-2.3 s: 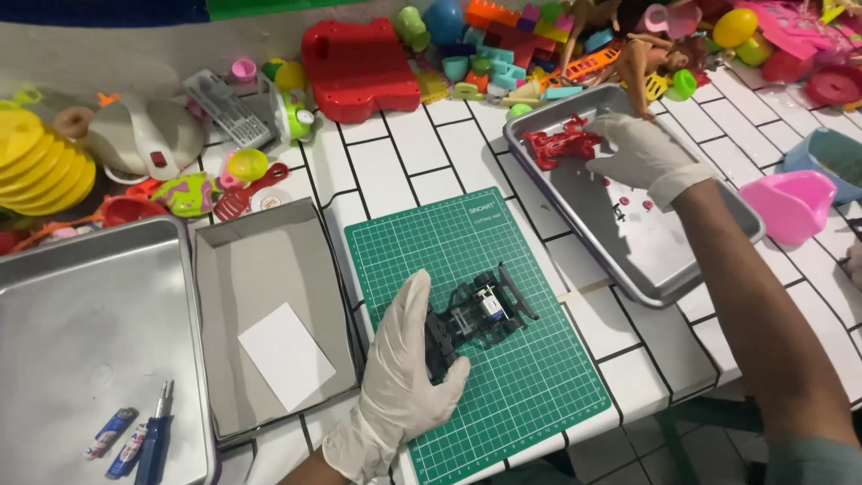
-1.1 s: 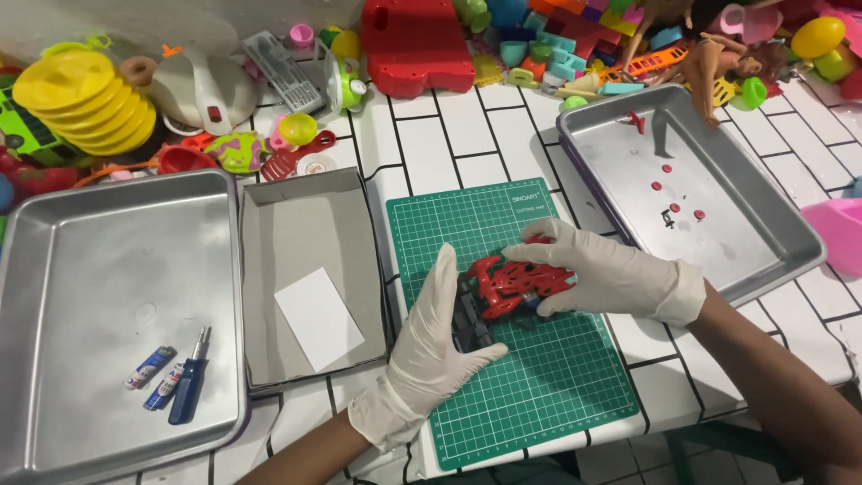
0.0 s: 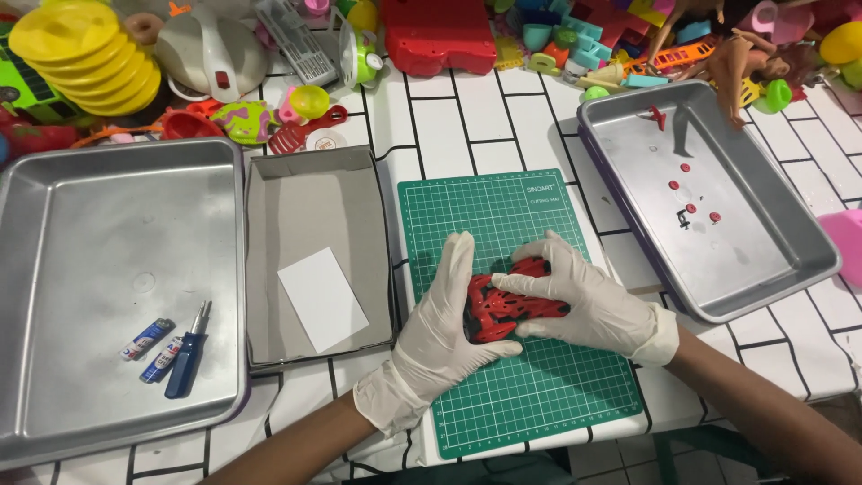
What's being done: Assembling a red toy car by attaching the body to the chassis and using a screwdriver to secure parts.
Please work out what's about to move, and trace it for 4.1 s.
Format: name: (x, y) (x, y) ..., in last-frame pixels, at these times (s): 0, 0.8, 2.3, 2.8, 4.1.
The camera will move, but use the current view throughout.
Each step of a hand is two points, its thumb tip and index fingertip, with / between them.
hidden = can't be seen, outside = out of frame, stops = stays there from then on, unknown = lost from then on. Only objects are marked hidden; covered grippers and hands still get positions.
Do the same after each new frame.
black toy car chassis: (505, 313) (503, 307) (526, 301) (512, 300) (494, 289)
red toy car body shell: (512, 302) (512, 300) (524, 298) (507, 321) (496, 306)
small red rear spoiler: (657, 117) (657, 117) (657, 117) (657, 117) (674, 84)
left hand: (522, 350)/(468, 243) (520, 359)/(475, 248) (526, 354)/(499, 276) (516, 330)/(518, 321) (505, 318)/(501, 261)
right hand: (517, 332)/(493, 281) (520, 319)/(499, 291) (554, 277)/(561, 267) (524, 313)/(522, 261) (666, 91)/(672, 78)

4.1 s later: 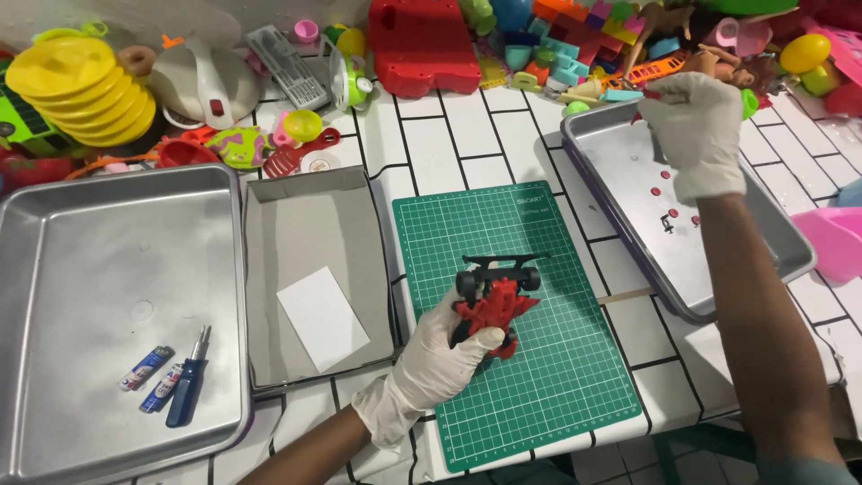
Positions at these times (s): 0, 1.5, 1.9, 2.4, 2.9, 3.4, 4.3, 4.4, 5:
black toy car chassis: (492, 299) (489, 305) (493, 315) (507, 348) (537, 375) (533, 371) (483, 301) (480, 301) (486, 319)
red toy car body shell: (494, 315) (504, 315) (500, 333) (510, 366) (521, 376) (533, 387) (486, 317) (485, 317) (497, 333)
small red rear spoiler: (648, 97) (533, 303) (529, 335) (536, 382) (556, 407) (549, 399) (489, 286) (492, 289) (514, 333)
left hand: (504, 326)/(497, 272) (506, 324)/(467, 271) (504, 345)/(476, 289) (505, 349)/(510, 337) (519, 361)/(532, 328) (490, 359)/(515, 349) (492, 325)/(479, 296) (493, 327)/(479, 288) (501, 341)/(482, 306)
right hand: (640, 104)/(645, 91) (519, 316)/(523, 293) (518, 349)/(546, 282) (537, 401)/(495, 301) (523, 405)/(499, 340) (521, 390)/(495, 344) (682, 226)/(668, 216) (682, 224)/(669, 217) (632, 278)/(639, 269)

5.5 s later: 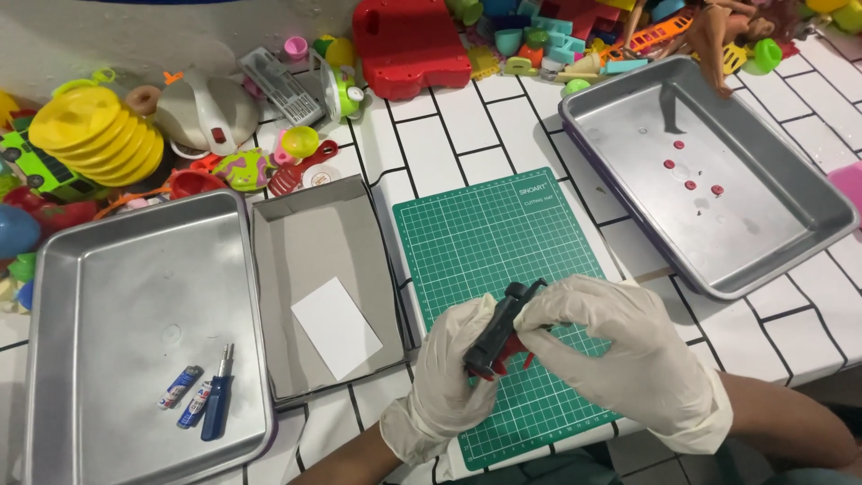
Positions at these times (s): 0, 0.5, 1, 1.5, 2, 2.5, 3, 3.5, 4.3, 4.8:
black toy car chassis: (498, 331) (508, 331) (486, 325) (479, 331) (487, 357) (484, 372) (493, 372) (482, 380) (488, 318) (499, 288)
red toy car body shell: (506, 353) (503, 350) (499, 346) (492, 347) (503, 367) (498, 379) hidden hidden (496, 334) (498, 293)
small red rear spoiler: (528, 357) (539, 354) (520, 347) (514, 347) (526, 373) (527, 386) hidden hidden (519, 336) (499, 235)
left hand: (512, 348)/(503, 309) (504, 334)/(493, 305) (494, 353)/(480, 309) (486, 345)/(495, 324) (512, 361)/(512, 327) (503, 364)/(490, 320) (498, 336)/(484, 372) (495, 342)/(494, 342) (500, 348)/(444, 299) (523, 329)/(424, 259)
right hand: (525, 329)/(528, 332) (531, 330)/(523, 324) (533, 346)/(510, 311) (575, 331)/(542, 300) (530, 362)/(468, 328) (517, 374)/(488, 353) (520, 355)/(491, 353) (518, 376)/(485, 373) (513, 362)/(477, 258) (500, 263)/(493, 238)

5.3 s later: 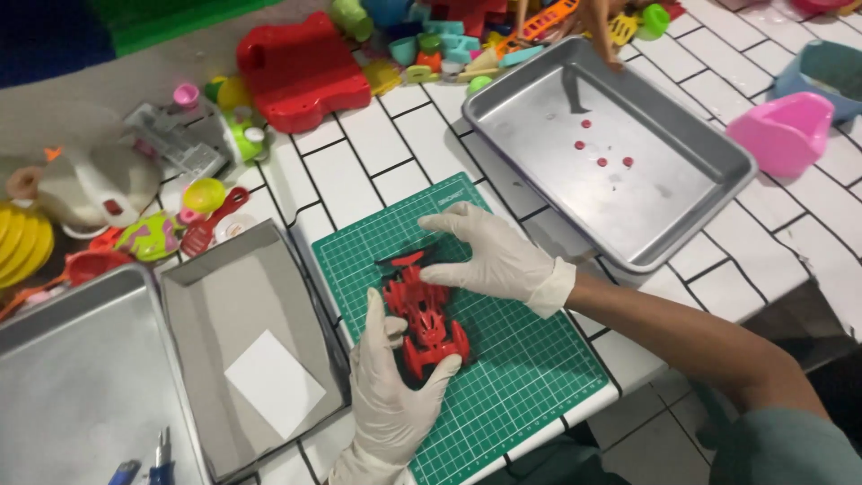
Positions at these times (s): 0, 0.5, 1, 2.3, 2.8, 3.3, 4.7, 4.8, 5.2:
black toy car chassis: (423, 313) (429, 308) (440, 308) (437, 301) (435, 304) (436, 301) (444, 324) (446, 324) (434, 326)
red toy car body shell: (426, 318) (431, 310) (440, 315) (437, 299) (435, 303) (435, 297) (445, 321) (447, 321) (437, 323)
small red rear spoiler: (407, 259) (404, 255) (431, 254) (461, 260) (459, 262) (462, 261) (491, 309) (491, 309) (482, 312)
small red roller: (602, 162) hidden hidden (491, 270) (493, 278) (493, 277) (508, 348) (508, 348) (499, 351)
small red roller: (628, 162) (628, 162) (628, 162) (628, 162) (628, 162) (628, 162) (493, 276) stops
left hand: (460, 357)/(368, 295) (470, 356)/(404, 297) (447, 367)/(428, 292) (430, 371)/(414, 292) (428, 373)/(412, 293) (423, 369)/(409, 289) (451, 358)/(431, 299) (451, 358)/(432, 301) (404, 346)/(420, 303)
right hand: (422, 278)/(420, 222) (607, 162)/(604, 157) (625, 145)/(604, 153) (494, 278)/(487, 273) (498, 289)/(489, 278) (623, 149)/(631, 148) (495, 277)/(490, 281) (495, 275)/(485, 272) (508, 268)/(477, 257)

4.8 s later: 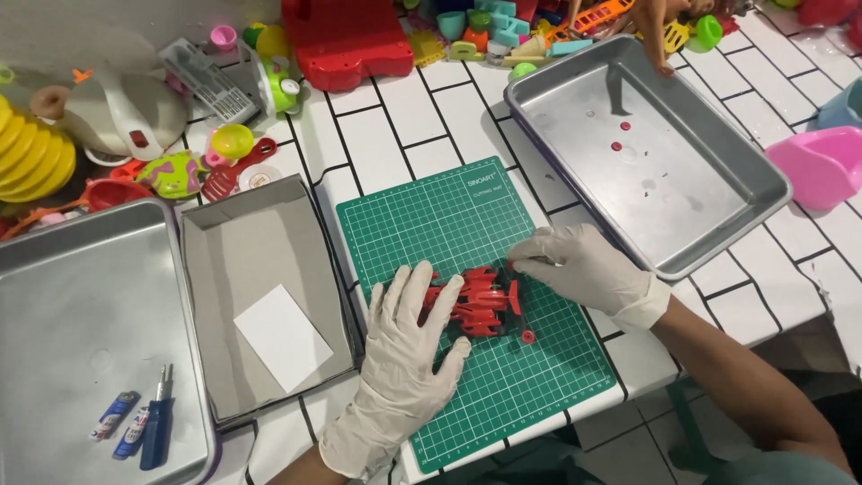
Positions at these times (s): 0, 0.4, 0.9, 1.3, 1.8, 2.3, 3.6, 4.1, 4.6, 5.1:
black toy car chassis: (465, 304) (452, 305) (451, 307) (450, 308) (450, 307) (486, 309) (466, 316) stops
red toy car body shell: (466, 302) (455, 303) (454, 305) (454, 306) (453, 304) (486, 303) (463, 305) stops
small red rear spoiler: (513, 296) (502, 298) (500, 300) (500, 301) (503, 302) (523, 340) (483, 363) stops
small red roller: (528, 337) (517, 338) (513, 340) (514, 341) (516, 343) (502, 378) (448, 391) stops
small red roller: (512, 264) (511, 265) (511, 266) (508, 269) (514, 272) (552, 326) (517, 367) stops
small red roller: (616, 145) (616, 145) (616, 145) (616, 145) (616, 145) hidden (482, 250) stops
left hand: (465, 340)/(455, 280) (418, 321)/(442, 280) (406, 329)/(441, 280) (404, 325)/(441, 281) (413, 323)/(448, 279) (450, 293)/(488, 288) (475, 329)/(422, 248) stops
right hand: (518, 264)/(507, 260) (533, 259)/(503, 243) (516, 273)/(494, 242) (510, 278)/(497, 257) (538, 264)/(536, 245) (623, 150)/(612, 144) (487, 251)/(473, 245) (482, 256)/(471, 249) stops

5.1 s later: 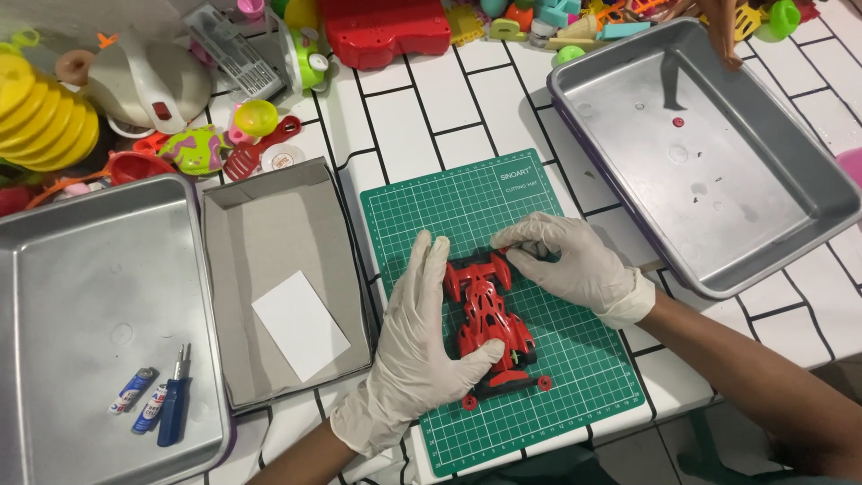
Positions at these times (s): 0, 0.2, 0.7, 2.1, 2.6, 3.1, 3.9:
red toy car body shell: (486, 314) (488, 314) (487, 315) (490, 297) (512, 314) (494, 323) (494, 324)
small red roller: (545, 383) (545, 383) (545, 386) (546, 381) (443, 392) (423, 392) (422, 393)
small red roller: (502, 251) (503, 251) (505, 253) (508, 249) (568, 335) (555, 349) (555, 348)
small red roller: (677, 121) (677, 121) (677, 121) hidden (599, 180) (529, 267) (525, 275)
left hand: (502, 342)/(443, 243) (503, 342)/(443, 242) (502, 342)/(442, 243) (553, 337)/(472, 345) (497, 364)/(499, 296) (470, 375)/(466, 313) (473, 379)/(467, 315)
right hand: (509, 253)/(492, 244) (507, 252)/(491, 243) (511, 257)/(495, 246) (689, 120)/(681, 121) (600, 188)/(588, 174) (532, 274)/(515, 255) (532, 278)/(527, 272)

